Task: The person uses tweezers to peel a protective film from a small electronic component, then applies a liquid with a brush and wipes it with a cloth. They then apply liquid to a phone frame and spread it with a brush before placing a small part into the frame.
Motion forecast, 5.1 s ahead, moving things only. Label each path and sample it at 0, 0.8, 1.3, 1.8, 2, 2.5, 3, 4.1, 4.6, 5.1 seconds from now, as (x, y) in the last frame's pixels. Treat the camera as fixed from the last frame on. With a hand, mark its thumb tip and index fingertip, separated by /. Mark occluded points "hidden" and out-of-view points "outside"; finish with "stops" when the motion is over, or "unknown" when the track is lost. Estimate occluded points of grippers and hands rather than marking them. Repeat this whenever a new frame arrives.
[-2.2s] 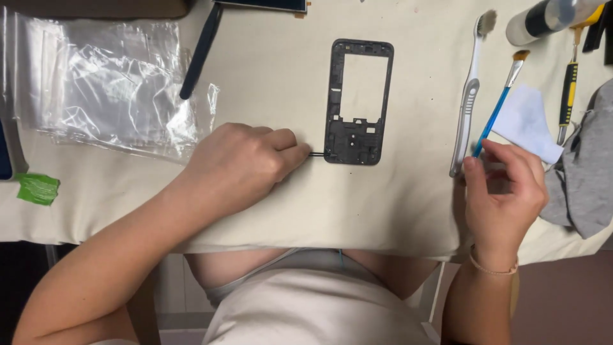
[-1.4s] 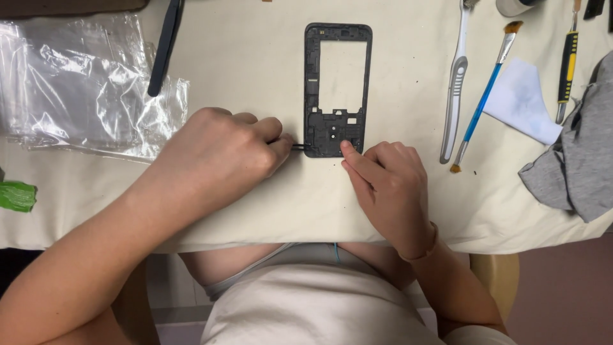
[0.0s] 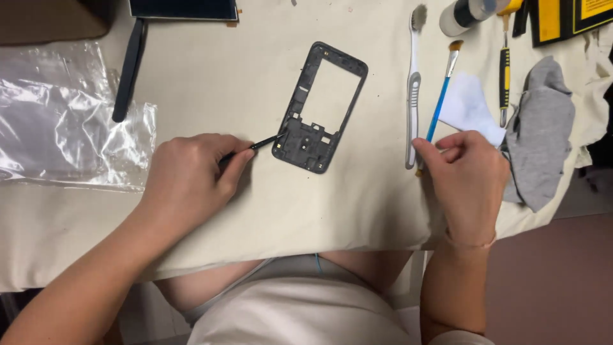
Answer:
black phone frame: (320, 107) (312, 110) (313, 110) (313, 110) (312, 110) (308, 117) (307, 117) stops
black tweezers: (244, 150) (228, 155) (233, 155) (237, 159) (239, 163) (250, 176) (222, 170) (138, 124) stops
blue double-ended brush: (438, 108) (350, 157) (355, 152) (357, 152) (357, 153) (385, 129) (406, 139) (345, 43) stops
small needle-tip squeeze bottle: (469, 11) (469, 11) (469, 11) (469, 11) (469, 11) (469, 11) (469, 11) (469, 11) (469, 11) (375, 42)
left hand: (246, 156)/(249, 154) (239, 157)/(240, 169) (242, 156)/(242, 169) (241, 156)/(243, 165) (241, 160)/(245, 163) (242, 171)/(253, 168) (223, 162)/(226, 157) (270, 117)/(265, 103) (267, 182)/(268, 73) (287, 180)/(274, 74)
right hand: (424, 142)/(441, 157) (302, 153)/(296, 155) (308, 146)/(303, 150) (306, 147)/(302, 152) (308, 150)/(305, 156) (338, 132)/(334, 138) (365, 129)/(353, 125) (357, 40)/(360, 7) (418, 24)/outside (379, 42)/(357, 20)

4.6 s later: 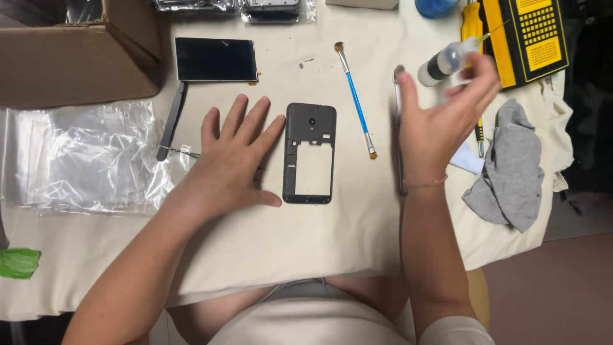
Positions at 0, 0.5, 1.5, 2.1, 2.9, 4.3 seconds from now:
small needle-tip squeeze bottle: (445, 62) (368, 92) (381, 91) (367, 105) (344, 120) (435, 69)
left hand: (280, 207)/(283, 117) (297, 206)/(287, 117) (297, 206)/(287, 117) (297, 206)/(287, 117) (297, 207)/(287, 117) (301, 209)/(297, 103)
right hand: (401, 79)/(453, 63) (371, 92)/(353, 78) (387, 85)/(365, 74) (373, 99)/(350, 90) (345, 106)/(323, 109) (428, 94)/(444, 94)

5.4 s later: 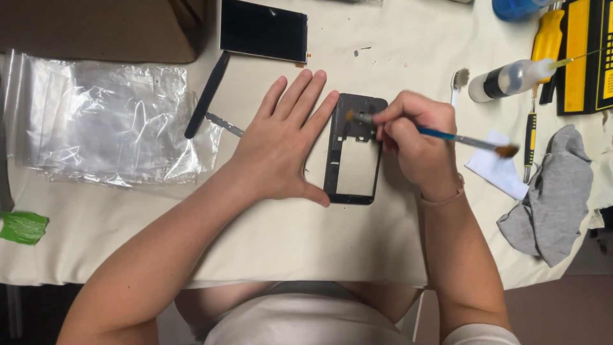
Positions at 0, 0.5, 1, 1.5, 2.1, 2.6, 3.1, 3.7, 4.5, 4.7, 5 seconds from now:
blue double-ended brush: (431, 132) (436, 127) (433, 123) (456, 141) (466, 141) (463, 136) (464, 137) (448, 128) (460, 145) (458, 147) (446, 146)
left hand: (329, 205)/(335, 91) (329, 205)/(336, 92) (328, 205)/(336, 91) (328, 204)/(337, 93) (326, 205)/(349, 103) stops
right hand: (393, 127)/(376, 128) (399, 125)/(385, 126) (397, 118)/(385, 119) (413, 135)/(399, 136) (425, 132)/(411, 132) (394, 116)/(393, 119) (397, 118)/(395, 122) (382, 114)/(381, 117) (393, 130)/(396, 130) (392, 134)/(392, 133) (382, 125)/(382, 128)

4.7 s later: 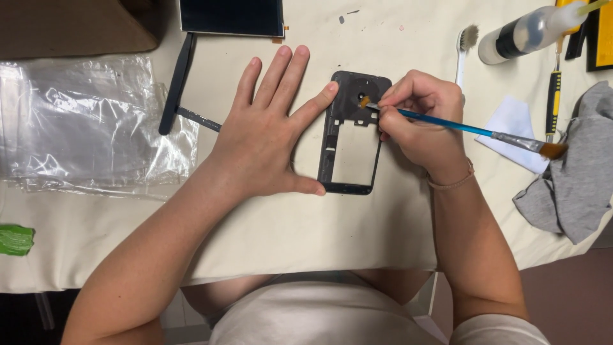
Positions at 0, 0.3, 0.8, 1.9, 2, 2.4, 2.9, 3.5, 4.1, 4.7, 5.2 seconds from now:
blue double-ended brush: (460, 127) (446, 126) (465, 116) (447, 127) (443, 130) (443, 136) (450, 128) (476, 130) (444, 165) (413, 180) (419, 162)
right hand: (388, 112)/(387, 112) (376, 103)/(376, 107) (395, 96)/(394, 100) (385, 100)/(382, 102) (382, 101)/(380, 103) (382, 106)/(381, 109) (381, 103)/(379, 107) (403, 111)/(403, 116) (375, 133)/(380, 135) (352, 159)/(358, 164) (353, 150)/(360, 155)

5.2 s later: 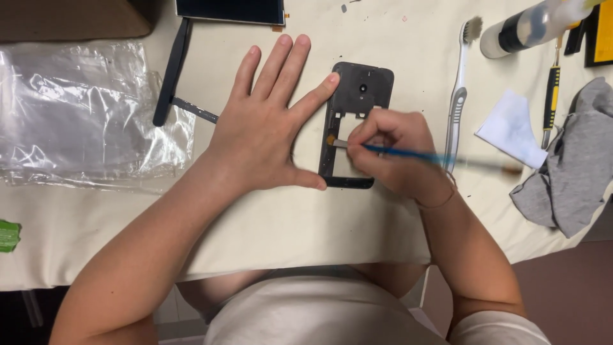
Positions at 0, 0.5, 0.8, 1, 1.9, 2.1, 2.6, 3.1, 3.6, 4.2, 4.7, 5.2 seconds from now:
black phone frame: (355, 126) (355, 126) (355, 126) (355, 126) (355, 126) (355, 126) (355, 126) (355, 126) (355, 126) (355, 126) (355, 126) (347, 135)
blue double-ended brush: (422, 155) (423, 135) (415, 163) (427, 132) (409, 219) (436, 224) (459, 200) (461, 200) (415, 162) (405, 143) (428, 89) (428, 89)
left hand: (321, 188)/(338, 75) (320, 190)/(339, 75) (324, 189)/(339, 75) (322, 190)/(339, 76) (324, 190)/(338, 74) (325, 189)/(337, 75) (327, 188)/(340, 76) (327, 190)/(338, 76) (327, 189)/(338, 78) (324, 190)/(330, 67) (344, 177)/(322, 57) (313, 113)/(301, 62)
right hand: (356, 142)/(363, 148) (360, 108)/(370, 115) (346, 164)/(354, 170) (360, 108)/(371, 115) (353, 197)/(364, 202) (374, 200)/(384, 205) (398, 163)/(406, 171) (398, 170)/(405, 174) (362, 127)/(366, 131) (360, 106)/(358, 106) (399, 92)/(426, 134) (337, 126)/(388, 82)

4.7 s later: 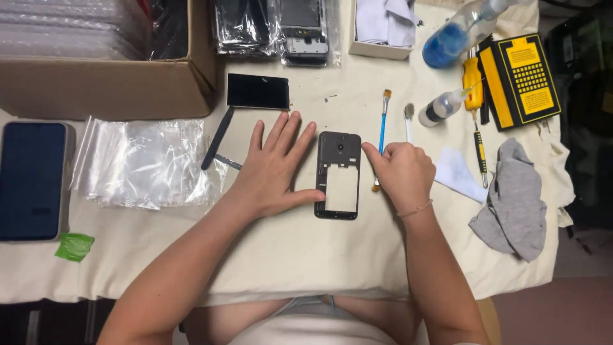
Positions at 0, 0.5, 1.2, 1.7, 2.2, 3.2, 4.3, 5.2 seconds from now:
black phone frame: (338, 175) (336, 175) (337, 174) (337, 174) (337, 174) (337, 174) (337, 174) (375, 141)
clear plastic bag: hidden hidden (157, 164) (195, 186) (273, 148) (221, 158) (250, 160) (259, 157)
left hand: (332, 198)/(314, 122) (309, 155)/(301, 126) (123, 179)/(98, 168) (153, 209)/(142, 215) (235, 155)/(159, 97) (167, 175)/(154, 123) (297, 146)/(312, 134) (307, 139)/(306, 136)
right hand: (369, 145)/(391, 172) (326, 165)/(358, 136) (278, 177)/(280, 166) (188, 210)/(206, 121) (343, 135)/(345, 126) (272, 175)/(269, 154) (320, 166)/(304, 157) (409, 131)/(415, 105)

